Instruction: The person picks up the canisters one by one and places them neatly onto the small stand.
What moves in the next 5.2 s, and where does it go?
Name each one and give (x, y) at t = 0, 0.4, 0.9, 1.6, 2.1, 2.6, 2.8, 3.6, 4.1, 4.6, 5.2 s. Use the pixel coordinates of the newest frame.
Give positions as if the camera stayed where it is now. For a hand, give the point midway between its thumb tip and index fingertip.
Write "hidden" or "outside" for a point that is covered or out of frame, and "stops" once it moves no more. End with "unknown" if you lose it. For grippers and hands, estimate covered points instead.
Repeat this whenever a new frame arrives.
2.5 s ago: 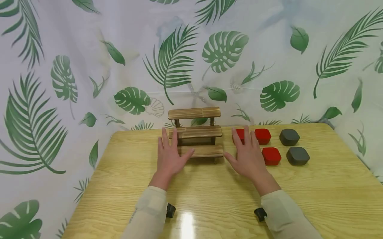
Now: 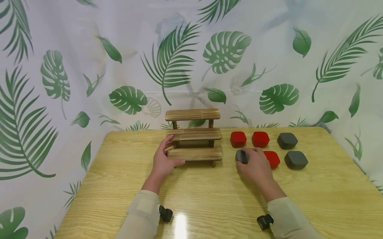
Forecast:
dark gray hexagonal canister: (243, 156) (243, 154) (240, 147) (237, 139) (233, 134) (224, 129) (221, 127) (213, 123) (205, 120) (197, 117) (188, 114)
right hand: (243, 152) (242, 150) (239, 144) (235, 136) (230, 131) (223, 126) (220, 125) (212, 121) (205, 119) (197, 115) (189, 114)

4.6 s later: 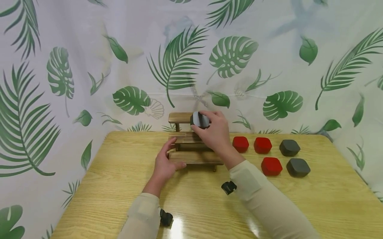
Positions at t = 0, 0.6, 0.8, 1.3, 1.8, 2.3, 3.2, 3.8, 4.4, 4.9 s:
dark gray hexagonal canister: (200, 120) (192, 117) (191, 116) (185, 113) (182, 110) stops
right hand: (201, 118) (193, 116) (192, 115) (187, 112) (185, 111) (185, 111) (188, 112) (196, 113) (205, 115) (211, 116)

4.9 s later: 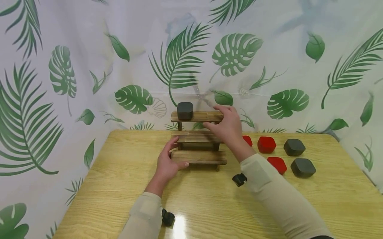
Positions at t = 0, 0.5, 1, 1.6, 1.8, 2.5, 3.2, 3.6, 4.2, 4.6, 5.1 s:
right hand: (213, 115) (223, 117) (228, 120) (236, 126) (239, 128) (243, 134) (242, 137) stops

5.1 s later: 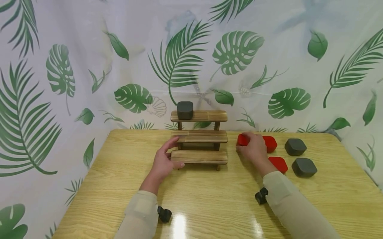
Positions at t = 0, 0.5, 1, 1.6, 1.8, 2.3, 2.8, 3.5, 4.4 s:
red hexagonal canister: (244, 140) (243, 133) (242, 125) (242, 120) (241, 119) (238, 116) (234, 113) (226, 111) (218, 109)
right hand: (242, 138) (241, 132) (240, 123) (240, 118) (239, 117) (236, 114) (232, 112) (225, 110) (217, 109)

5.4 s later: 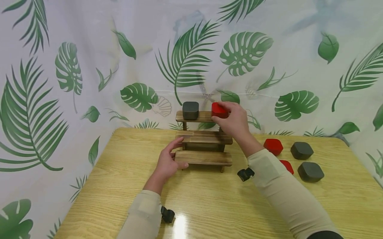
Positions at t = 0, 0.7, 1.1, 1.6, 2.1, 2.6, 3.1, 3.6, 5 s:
right hand: (219, 110) (226, 113) (232, 116) (238, 119) (245, 123) (252, 130) (259, 138) (265, 147) (275, 159)

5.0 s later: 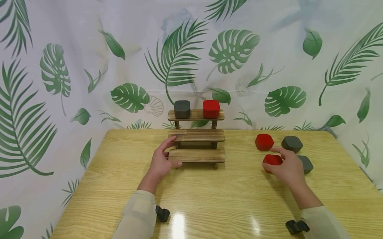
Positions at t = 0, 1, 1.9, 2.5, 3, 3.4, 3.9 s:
red hexagonal canister: (272, 163) (273, 162) (271, 161) (268, 159) (264, 156) (260, 154) (256, 151)
right hand: (266, 154) (268, 159) (266, 156) (264, 154) (261, 151) (258, 149) (254, 147)

